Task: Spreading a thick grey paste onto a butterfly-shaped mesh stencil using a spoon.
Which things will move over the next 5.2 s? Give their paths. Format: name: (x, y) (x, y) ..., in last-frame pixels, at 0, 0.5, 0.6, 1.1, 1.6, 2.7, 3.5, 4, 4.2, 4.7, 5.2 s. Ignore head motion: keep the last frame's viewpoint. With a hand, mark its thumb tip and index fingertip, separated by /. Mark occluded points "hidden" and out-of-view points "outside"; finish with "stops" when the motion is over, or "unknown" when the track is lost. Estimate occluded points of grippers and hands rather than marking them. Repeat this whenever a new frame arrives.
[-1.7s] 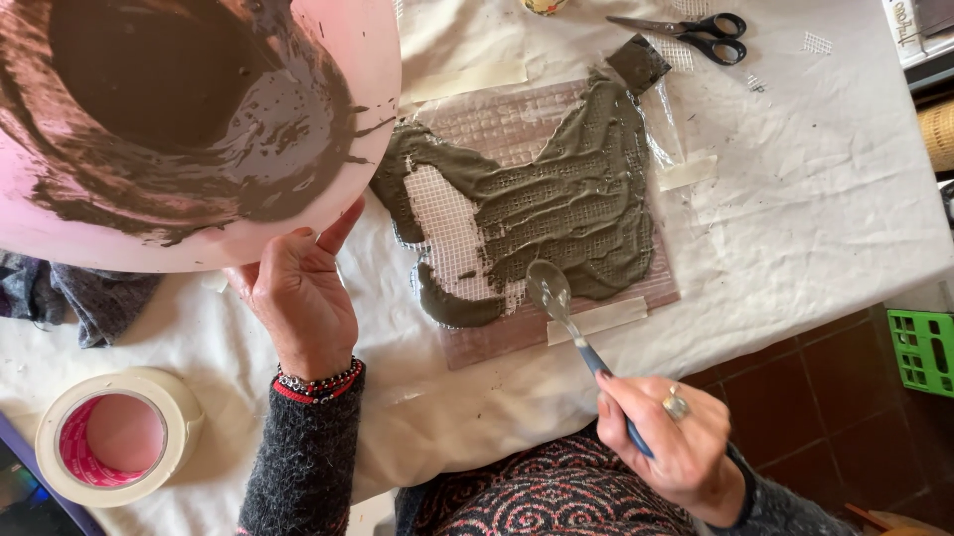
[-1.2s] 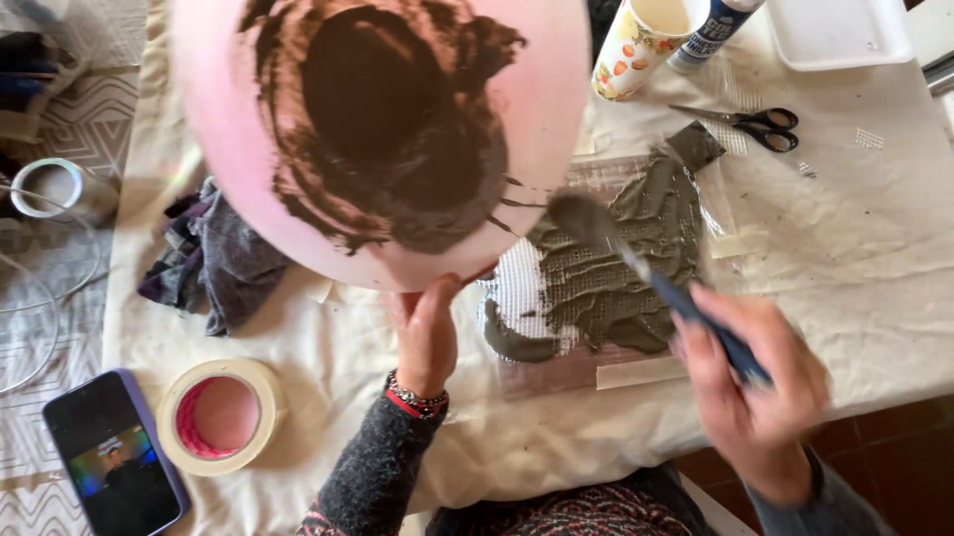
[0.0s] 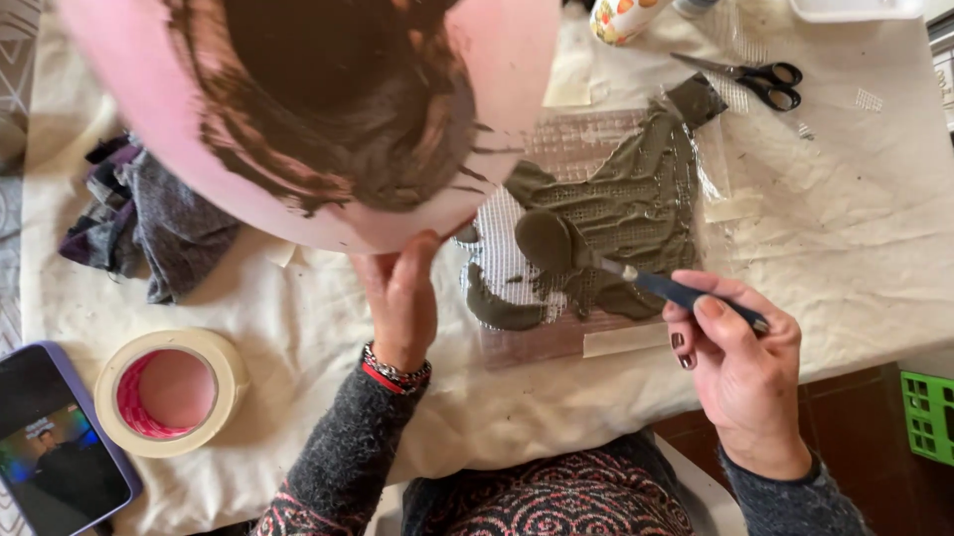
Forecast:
pink plastic bowl: (320, 60) (252, 79) (255, 77) (246, 73) (236, 60) (247, 80) (263, 92) (267, 91) (263, 82) (265, 85) (258, 78)
blue-handled spoon: (638, 277) (588, 324) (598, 329) (602, 325) (597, 330) (640, 328) (605, 306) (667, 308) (632, 335) (611, 354) (661, 305)
left hand: (425, 240)/(406, 218) (386, 227)/(350, 214) (389, 229)/(349, 210) (374, 228)/(331, 204) (369, 230)/(336, 220) (376, 228)/(325, 193) (376, 225)/(330, 192) (378, 222)/(329, 190) (371, 222)/(340, 207) (370, 224)/(331, 202) (370, 223)/(325, 194)
right hand: (711, 305)/(688, 286) (618, 366)/(620, 348) (629, 372)/(629, 357) (630, 371)/(634, 352) (626, 377)/(630, 358) (689, 370)/(693, 357) (663, 310)/(652, 303) (727, 320)/(727, 318) (692, 371)/(698, 354) (638, 404)/(639, 385) (702, 346)/(721, 330)

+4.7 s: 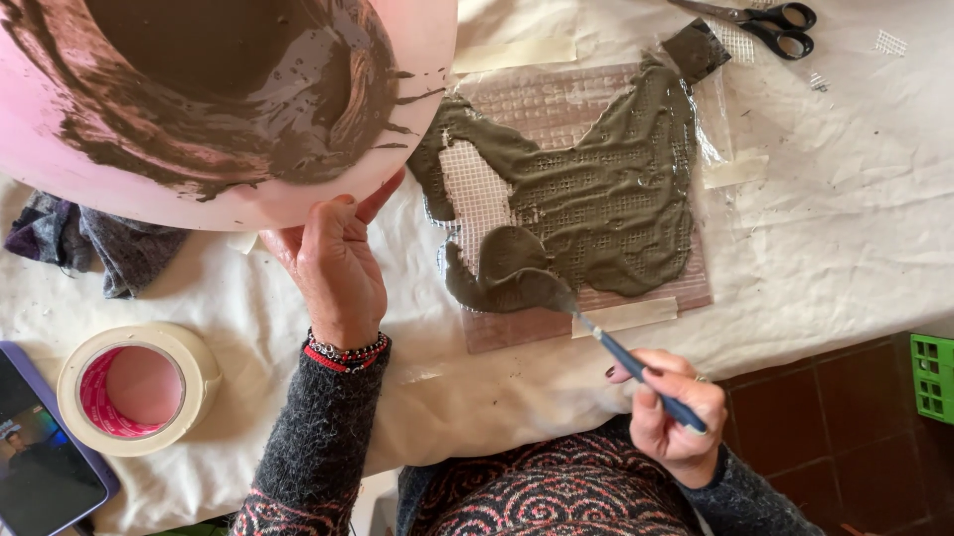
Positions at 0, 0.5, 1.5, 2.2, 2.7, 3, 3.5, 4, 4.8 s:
pink plastic bowl: (212, 52) (204, 44) (184, 28) (168, 22) (134, 8) (74, 7) (69, 10) (53, 11) (56, 10)
blue-handled spoon: (605, 339) (658, 287) (666, 216) (615, 193) (574, 107) (599, 165) (524, 73) (540, 53) (536, 81)
left hand: (342, 206)/(299, 183) (343, 205)/(292, 175) (338, 212)/(240, 157) (337, 209)/(245, 159) (330, 208)/(236, 163) (309, 207)/(264, 164) (310, 223)/(269, 189) (299, 219)/(251, 182) (303, 218)/(256, 186)
right hand: (632, 392)/(634, 372) (701, 331)/(722, 314) (724, 230)/(726, 213) (671, 192)/(666, 180) (618, 100)/(619, 91) (654, 130)/(648, 128) (575, 33)/(568, 34) (585, 19)/(588, 22) (583, 61)/(591, 54)

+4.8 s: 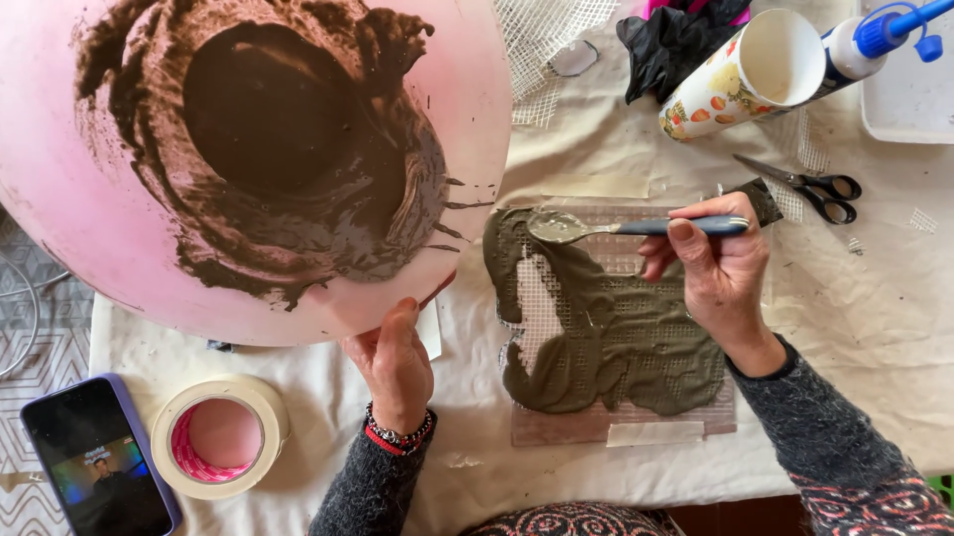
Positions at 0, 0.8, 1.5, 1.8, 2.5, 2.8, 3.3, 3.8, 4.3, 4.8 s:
pink plastic bowl: (259, 128) (274, 127) (298, 128) (396, 125) (397, 123) (275, 134) (276, 130) (260, 132) (265, 155) (278, 149)
blue-handled spoon: (632, 228) (648, 256) (675, 264) (562, 209) (592, 254) (650, 269) (623, 257) (586, 256) (634, 338) (627, 341)
left hand: (406, 307)/(372, 275) (410, 305)/(389, 283) (427, 307)/(392, 261) (461, 315)/(462, 299) (461, 314)/(460, 291) (427, 304)/(411, 281) (421, 300)/(377, 266) (413, 295)/(393, 262) (410, 294)/(369, 260) (414, 290)/(410, 283)
right hand: (680, 226)/(684, 214) (693, 272)/(702, 257) (723, 274)/(735, 260) (595, 253)/(602, 232) (662, 267)/(638, 253) (717, 291)/(698, 273) (673, 278)/(660, 259) (629, 277)/(617, 257) (690, 358)/(677, 334) (671, 379)/(667, 360)

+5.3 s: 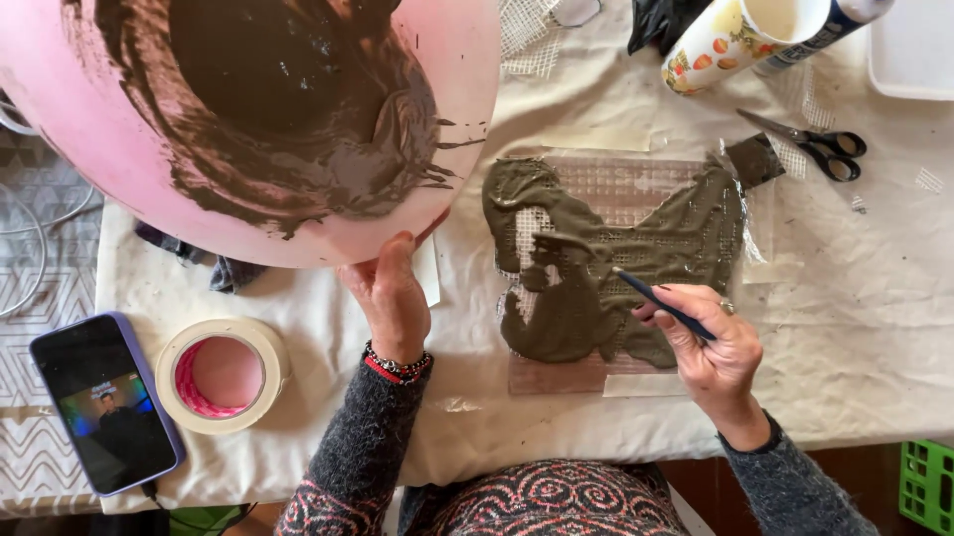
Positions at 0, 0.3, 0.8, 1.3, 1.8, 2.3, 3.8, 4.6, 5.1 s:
pink plastic bowl: (253, 71) (256, 65) (263, 61) (234, 66) (235, 68) (236, 65) (225, 64) (239, 55) (245, 60)
blue-handled spoon: (622, 275) (614, 274) (610, 265) (649, 198) (613, 197) (618, 205) (586, 192) (608, 167) (597, 250)
left hand: (402, 239)/(382, 211) (403, 243)/(365, 200) (407, 245)/(368, 203) (393, 241)/(354, 200) (394, 239)/(357, 198) (396, 239)/(372, 215) (387, 237)/(349, 197) stops
right hand: (652, 316)/(651, 293) (647, 310)/(647, 288) (645, 302)/(644, 281) (728, 195)/(706, 196) (685, 177)/(665, 183) (690, 183)/(667, 191) (652, 173)/(639, 174) (683, 156)/(662, 155) (663, 220)/(644, 228)

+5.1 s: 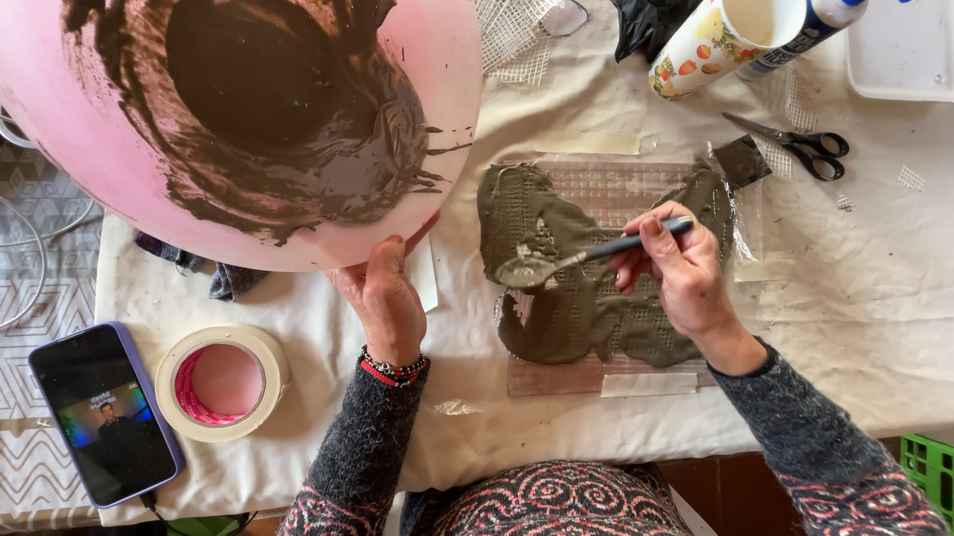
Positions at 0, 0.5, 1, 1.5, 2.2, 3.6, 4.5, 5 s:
pink plastic bowl: (243, 77) (246, 77) (239, 78) (247, 74) (250, 80) (244, 91) (259, 90) (262, 93)
blue-handled spoon: (592, 253) (603, 257) (615, 189) (619, 254) (616, 192) (594, 212) (680, 286) (610, 192)
left hand: (392, 244)/(343, 205) (393, 249)/(336, 207) (390, 250)/(358, 219) (392, 251)/(358, 230) (393, 252)/(339, 202) (394, 254)/(345, 217) (389, 255)/(317, 207) (395, 256)/(330, 211)
right hand: (655, 222)/(638, 230) (659, 227)/(648, 232) (679, 177)/(666, 175) (690, 237)/(670, 238) (680, 182)/(666, 177) (647, 206)/(635, 194) (740, 262)/(724, 262) (670, 171)/(657, 170)

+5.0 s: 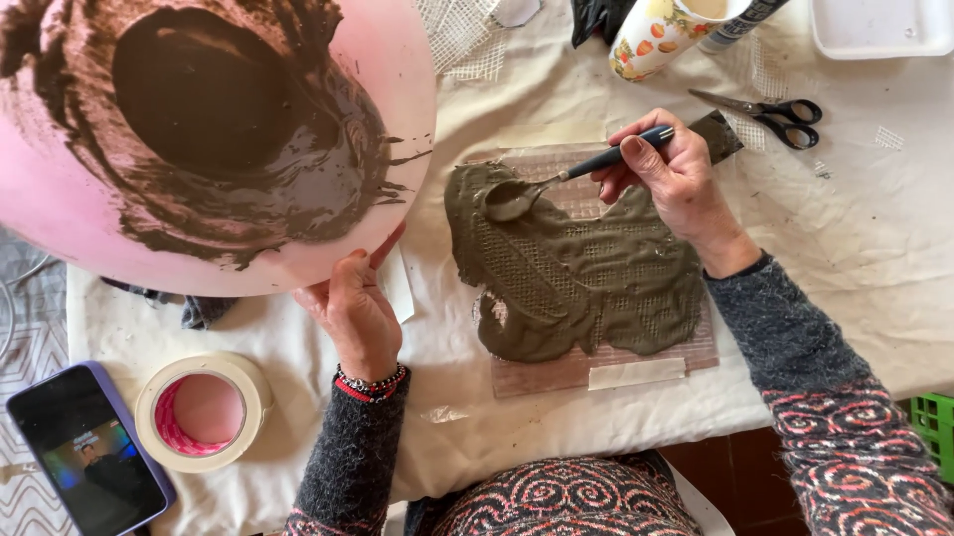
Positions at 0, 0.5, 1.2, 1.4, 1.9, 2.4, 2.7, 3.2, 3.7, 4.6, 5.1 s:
pink plastic bowl: (203, 101) (221, 141) (219, 149) (220, 147) (220, 145) (216, 142) (216, 139) (212, 144) (241, 123) (283, 126) (310, 116)
blue-handled spoon: (572, 173) (586, 283) (552, 284) (548, 265) (554, 292) (599, 313) (569, 272) (565, 298) (689, 265) (694, 333) (699, 335)
left hand: (360, 255)/(289, 215) (358, 244)/(316, 221) (356, 242)/(308, 215) (359, 243)/(308, 213) (359, 244)/(330, 216) (360, 250)/(320, 228) (358, 247)/(312, 220) (360, 244)/(298, 207) (355, 249)/(271, 220) (364, 250)/(298, 213) (365, 253)/(286, 213)
right hand: (628, 146)/(618, 146) (648, 263)/(637, 260) (601, 278)/(599, 262) (594, 263)/(596, 246) (600, 289)/(599, 272) (667, 280)/(656, 276) (625, 258)/(617, 255) (621, 282)/(614, 277) (762, 254)/(747, 266) (767, 325)/(752, 330) (784, 338)/(766, 341)

